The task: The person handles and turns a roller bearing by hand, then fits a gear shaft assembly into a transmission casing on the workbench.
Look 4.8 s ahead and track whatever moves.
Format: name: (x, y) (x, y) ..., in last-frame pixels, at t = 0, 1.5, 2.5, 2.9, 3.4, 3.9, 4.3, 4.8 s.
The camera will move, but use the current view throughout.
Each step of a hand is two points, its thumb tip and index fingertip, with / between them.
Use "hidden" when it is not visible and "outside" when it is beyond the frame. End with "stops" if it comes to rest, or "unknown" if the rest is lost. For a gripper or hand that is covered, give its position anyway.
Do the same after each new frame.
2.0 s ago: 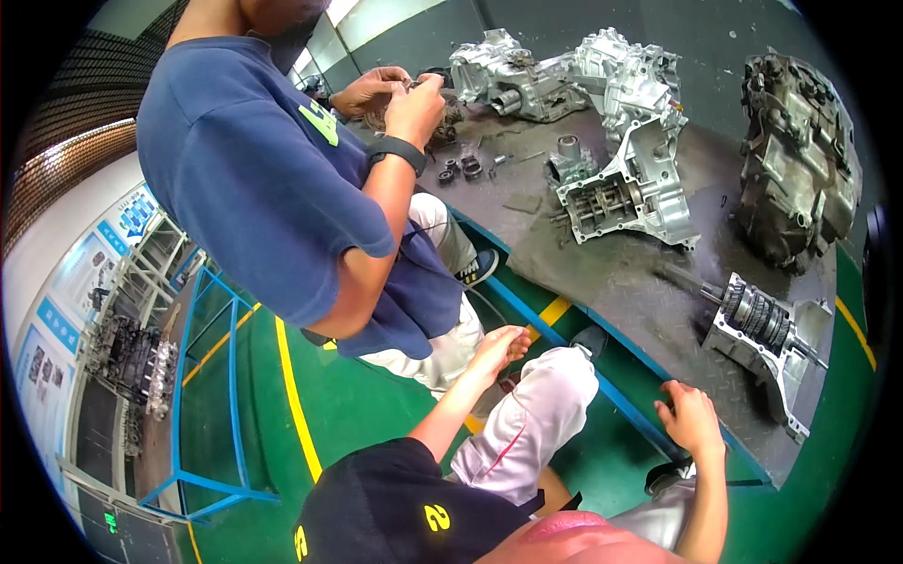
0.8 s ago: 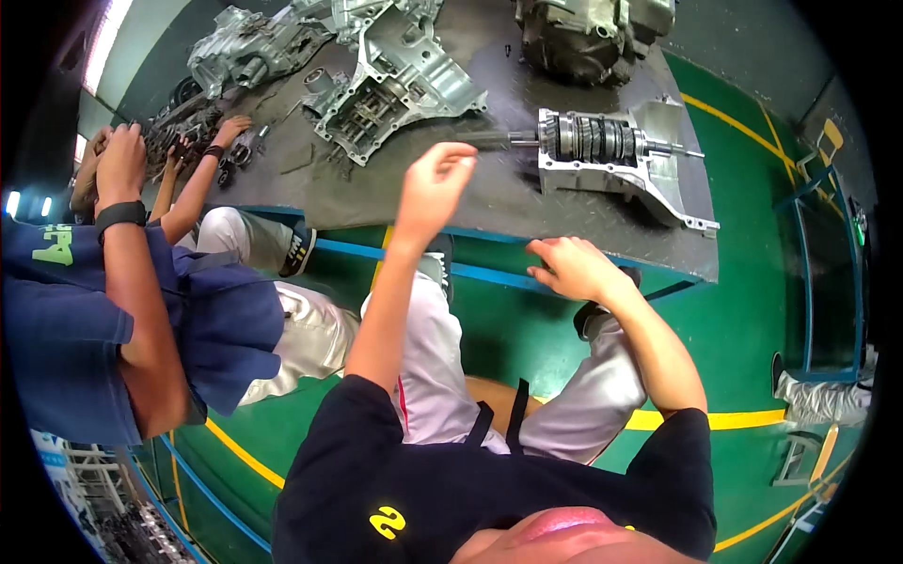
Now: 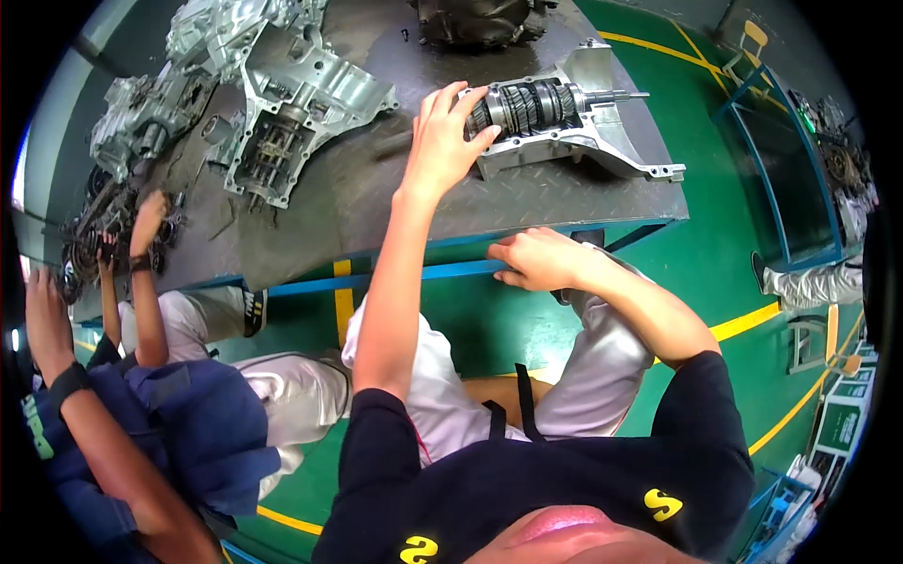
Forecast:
left hand: (496, 134)/(482, 89) (449, 126)/(430, 110) (433, 133)/(423, 126) stops
right hand: (506, 278)/(504, 260) (497, 117)/(493, 88) (519, 123)/(512, 83) (509, 126)/(497, 77) (506, 129)/(490, 84) (530, 128)/(510, 87) (517, 126)/(495, 87) (512, 123)/(495, 86)

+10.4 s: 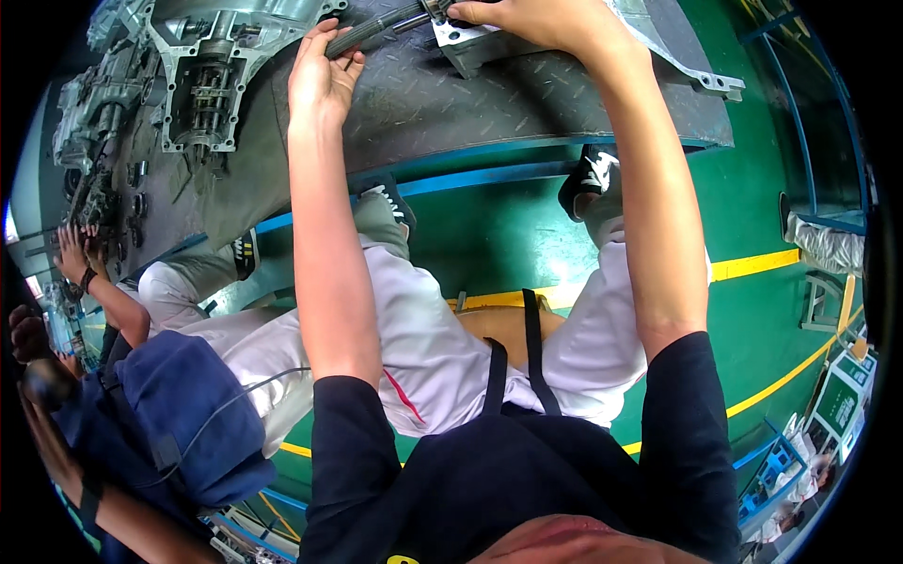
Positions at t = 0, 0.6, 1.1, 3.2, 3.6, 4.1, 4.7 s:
steel gear shaft assembly: (459, 4) (483, 1) outside outside outside outside outside
left hand: (329, 32)/(333, 21) (333, 32)/(338, 20) (335, 25)/(337, 16) (353, 31)/(358, 22) (350, 33)/(355, 24) (349, 32)/(354, 22) (358, 27)/(362, 18)
right hand: (464, 9)/outside outside outside outside outside outside outside

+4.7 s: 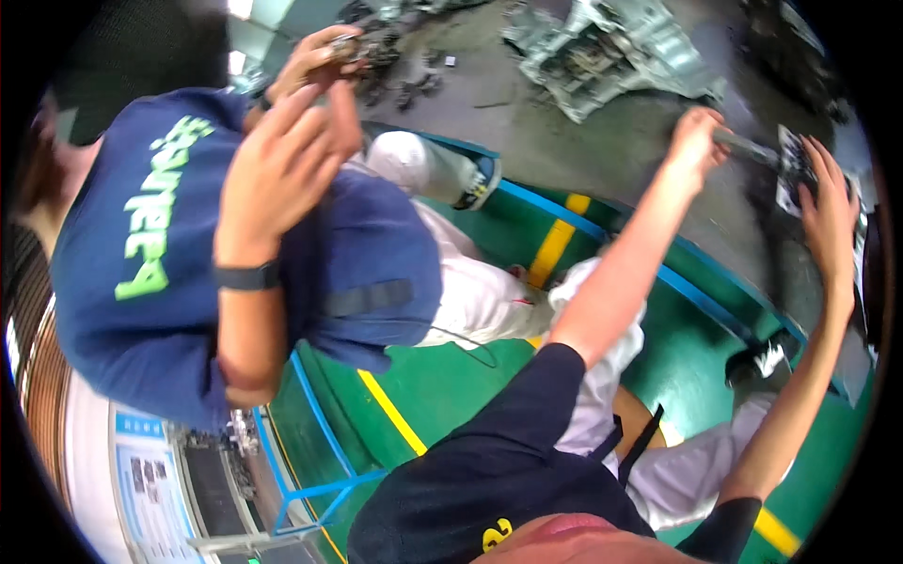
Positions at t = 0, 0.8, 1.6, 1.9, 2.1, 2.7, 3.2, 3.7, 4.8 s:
right hand: (811, 185)/(802, 139) (796, 181)/(816, 126) (796, 180)/(805, 144) (793, 181)/(805, 141) (795, 187)/(811, 136) (802, 182)/(812, 147) (793, 181)/(810, 149) (801, 193)/(815, 151) (796, 175)/(809, 148)

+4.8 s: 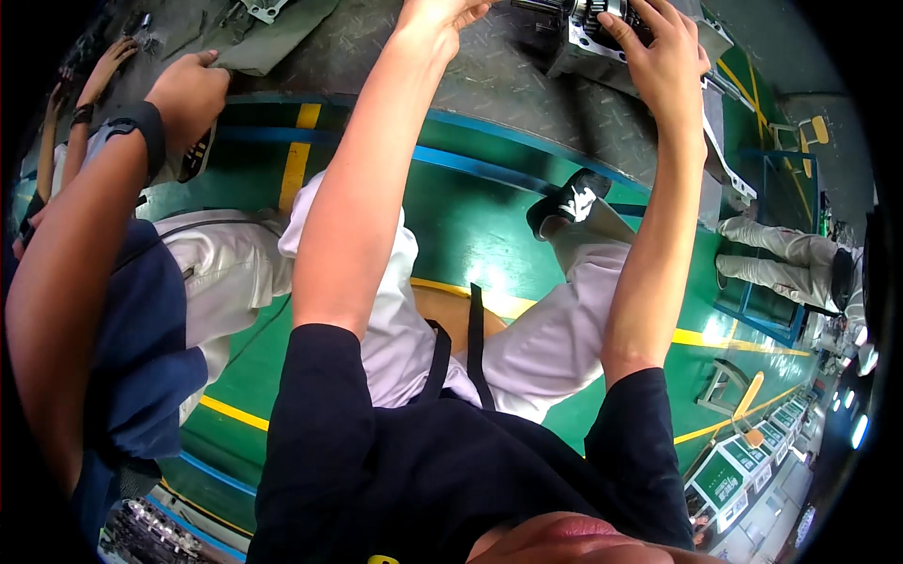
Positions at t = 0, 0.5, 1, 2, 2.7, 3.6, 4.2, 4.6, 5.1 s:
left hand: outside outside outside outside outside outside outside/(320, 7) outside/(331, 6) outside/(333, 8)
right hand: (614, 21)/outside (632, 34)/(654, 7) (622, 37)/(647, 4) (607, 30)/outside (603, 14)/(636, 7) (627, 17)/outside (633, 18)/(644, 1) (637, 21)/(648, 4) (630, 21)/(641, 1)

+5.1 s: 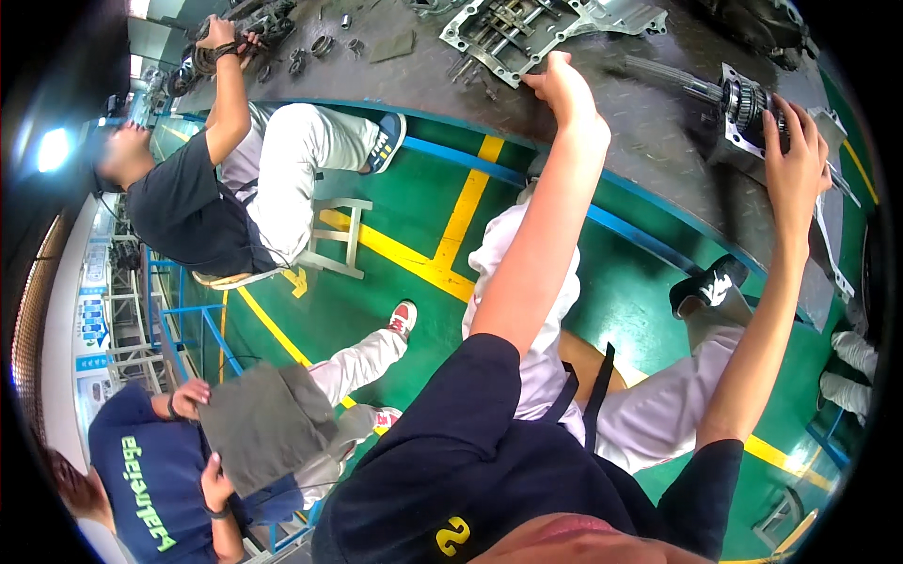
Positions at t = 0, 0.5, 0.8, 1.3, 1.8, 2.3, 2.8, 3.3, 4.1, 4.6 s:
left hand: (561, 56)/(539, 64) (589, 60)/(553, 57) (598, 56)/(570, 46) (596, 55)/(567, 44) (596, 57)/(563, 49) (596, 55)/(561, 47) (581, 52)/(525, 54) (581, 52)/(547, 47) (577, 50)/(528, 55) (577, 51)/(551, 45)

